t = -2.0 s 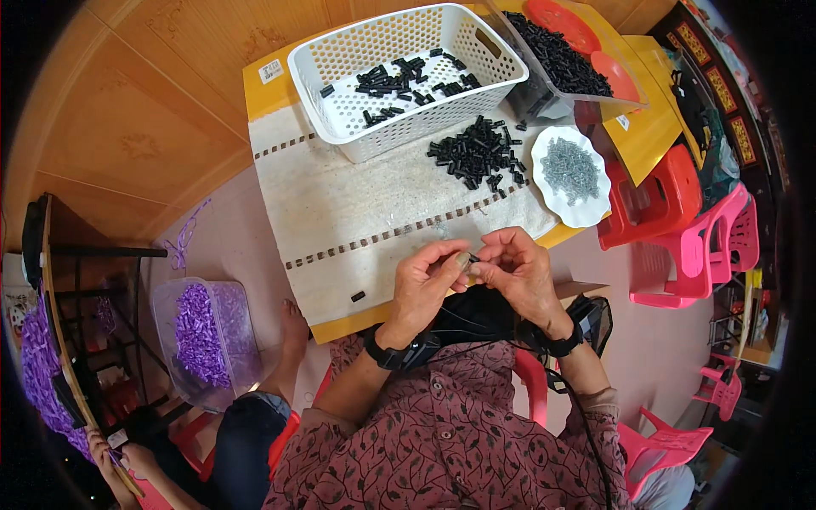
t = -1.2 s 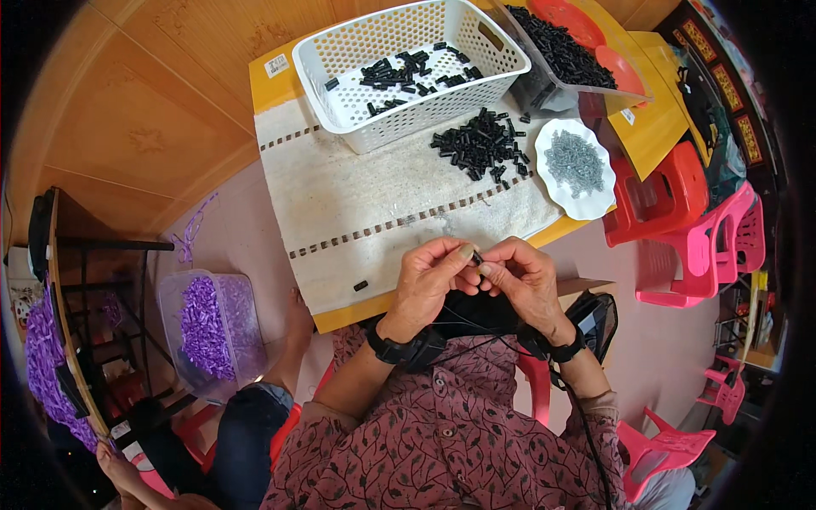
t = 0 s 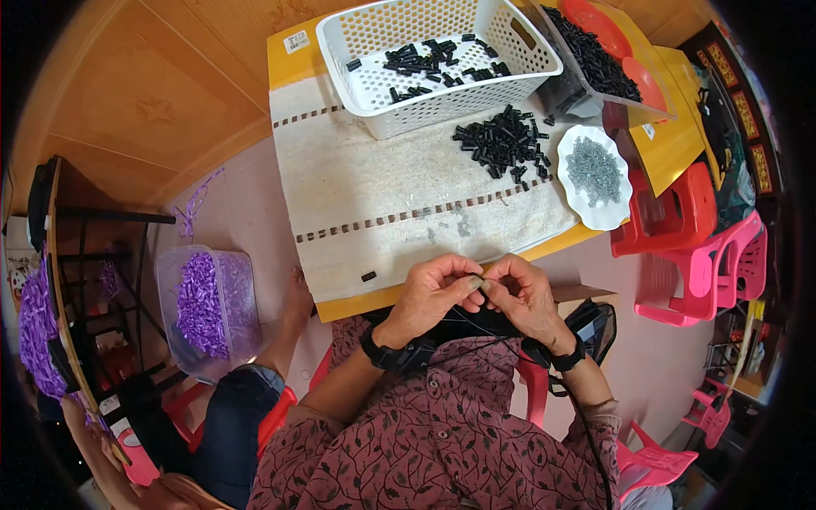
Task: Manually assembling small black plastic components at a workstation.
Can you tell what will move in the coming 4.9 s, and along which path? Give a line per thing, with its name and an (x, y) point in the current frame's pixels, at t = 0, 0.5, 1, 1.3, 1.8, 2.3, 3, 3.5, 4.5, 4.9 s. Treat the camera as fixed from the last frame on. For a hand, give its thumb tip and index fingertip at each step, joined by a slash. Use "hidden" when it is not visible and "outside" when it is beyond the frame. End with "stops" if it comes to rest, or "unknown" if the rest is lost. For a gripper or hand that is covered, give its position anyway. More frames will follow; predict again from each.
small black plastic tube: (482, 279) (462, 268) (460, 259) (460, 253) (475, 258) (478, 264) (482, 268) (484, 266) (485, 247) (481, 246)
tiny clear plastic insert: hidden hidden (444, 227) (475, 240) (487, 264) (484, 266) hidden hidden hidden hidden
left hand: (474, 280)/(480, 271) (453, 268)/(461, 262) (455, 269)/(463, 264) (449, 256)/(461, 247) (462, 257)/(476, 250) (468, 264)/(479, 258) (474, 267)/(483, 263) (475, 263)/(486, 263) (476, 248)/(486, 245) (472, 247)/(482, 240)
right hand: (487, 285)/(490, 283) (474, 239)/(471, 233) (455, 233)/(456, 223) (483, 243)/(480, 237) (494, 267)/(492, 263) (491, 274)/(491, 273) (494, 273)/(493, 279) (492, 267)/(493, 274) (499, 245)/(498, 243) (532, 198)/(535, 192)

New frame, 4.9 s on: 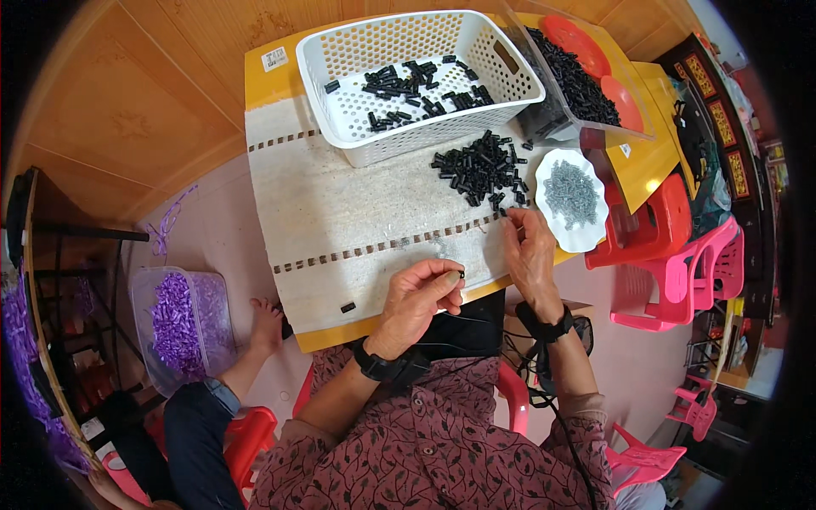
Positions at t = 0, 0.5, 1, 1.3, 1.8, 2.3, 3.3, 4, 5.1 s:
small black plastic tube: (460, 274) (461, 275) (473, 287) (476, 292) (482, 299) (484, 300) (485, 306) stops
small black plastic tube: (502, 213) (508, 224) (501, 281) (497, 293) (495, 302) (497, 306) (493, 311) stops
left hand: (451, 276)/(461, 268) (452, 278)/(462, 268) (462, 291)/(474, 277) (464, 296)/(477, 282) (470, 303)/(482, 289) (472, 305)/(484, 291) (476, 309)/(486, 296) stops
right hand: (510, 224)/(513, 218) (510, 231)/(509, 229) (508, 286)/(504, 274) (504, 299)/(500, 289) (502, 305)/(498, 297) (503, 311)/(500, 301) (500, 315)/(498, 308) stops

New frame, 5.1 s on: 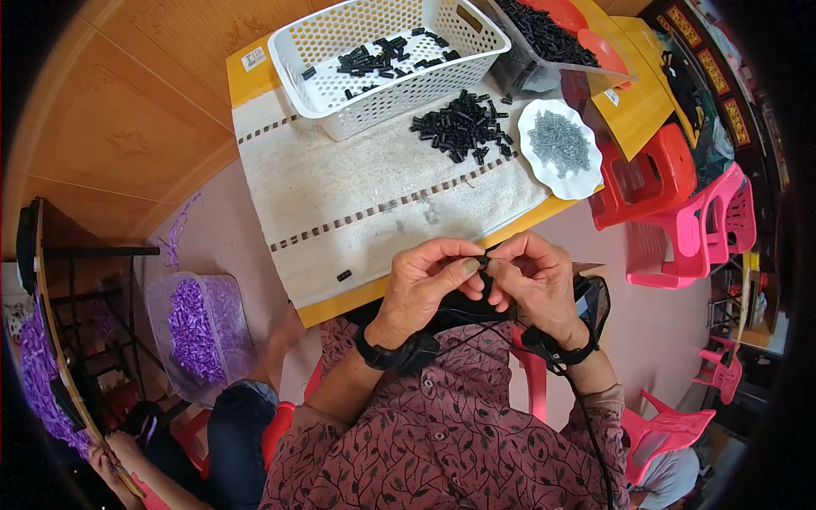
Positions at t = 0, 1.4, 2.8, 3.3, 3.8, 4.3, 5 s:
small black plastic tube: (481, 260) (483, 269) (486, 272) (487, 271) (488, 260) (495, 260) (494, 272)
small black plastic tube: (487, 260) (490, 268) (494, 272) (494, 272) (495, 260) (507, 260) (500, 273)
left hand: (470, 264)/(478, 250) (474, 268)/(483, 262) (481, 280)/(487, 262) (482, 280)/(490, 266) (481, 271)/(491, 250) (489, 268)/(498, 249) (482, 274)/(492, 257)
right hand: (496, 265)/(494, 262) (496, 267)/(497, 262) (505, 266)/(499, 268) (505, 265)/(500, 271) (510, 260)/(500, 262) (530, 250)/(509, 259) (517, 268)/(504, 273)

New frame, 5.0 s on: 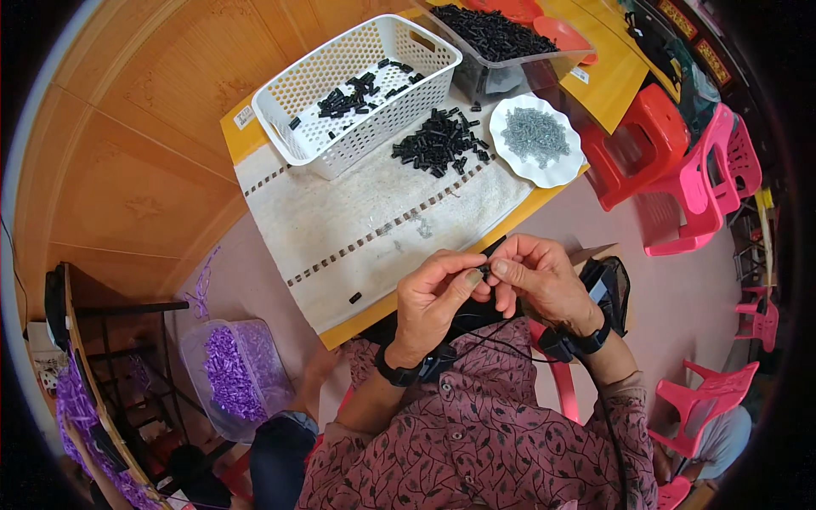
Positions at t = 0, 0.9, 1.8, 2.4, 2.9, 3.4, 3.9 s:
left hand: (472, 274)/(480, 256) (468, 277)/(475, 260) outside outside outside outside (382, 508)/(457, 484)
right hand: (502, 261)/(493, 269) (504, 267)/(489, 268) (388, 78)/(384, 86) (671, 448)/(664, 420) (703, 426)/(717, 408) unknown

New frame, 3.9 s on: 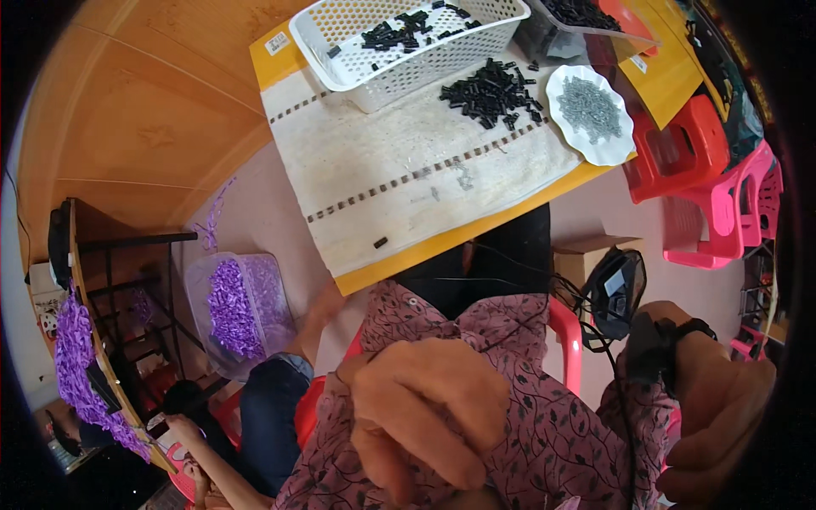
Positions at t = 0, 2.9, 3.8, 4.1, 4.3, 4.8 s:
small black plastic tube: hidden hidden (489, 124) (499, 133) (508, 142) (493, 188)
left hand: (410, 503)/(489, 477) (524, 302)/(545, 289) (533, 245)/(538, 242) (535, 245)/(538, 245) (519, 225)/(527, 224) (486, 196)/(488, 177)

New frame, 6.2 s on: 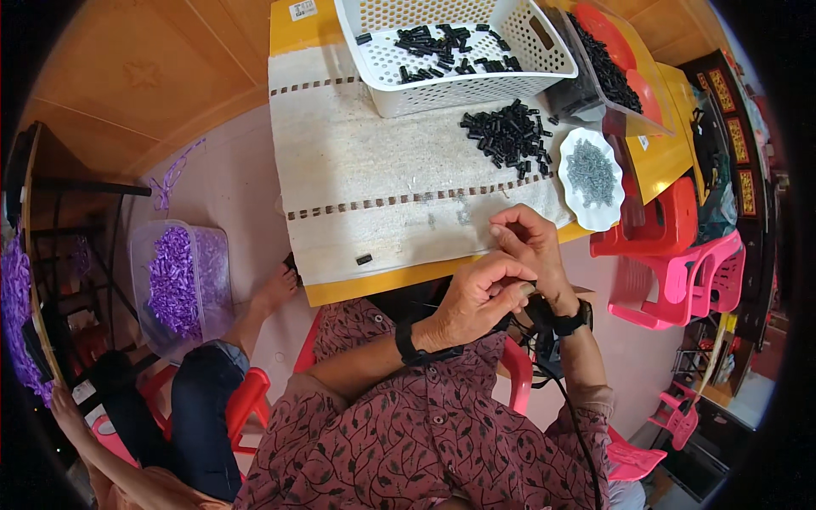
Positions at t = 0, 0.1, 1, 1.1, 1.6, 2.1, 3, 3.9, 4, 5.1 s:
small black plastic tube: (532, 288) (533, 287) (534, 290) (535, 291) (507, 250) (537, 301) (527, 284) (504, 253) (505, 253) (510, 261)
left hand: (523, 289)/(532, 277) (524, 289)/(534, 279) (525, 293)/(539, 282) (524, 292)/(538, 282) (494, 246)/(513, 241) (529, 298)/(543, 295) (518, 281)/(533, 277) (496, 258)/(504, 240) (496, 259)/(505, 241) (498, 257)/(512, 252)
right hand: (496, 232)/(496, 225) (493, 225)/(493, 218) (491, 218)/(493, 210) (487, 220)/(488, 207) (497, 216)/(504, 211) (504, 222)/(505, 215) (484, 214)/(484, 203) (529, 265)/(532, 256) stops

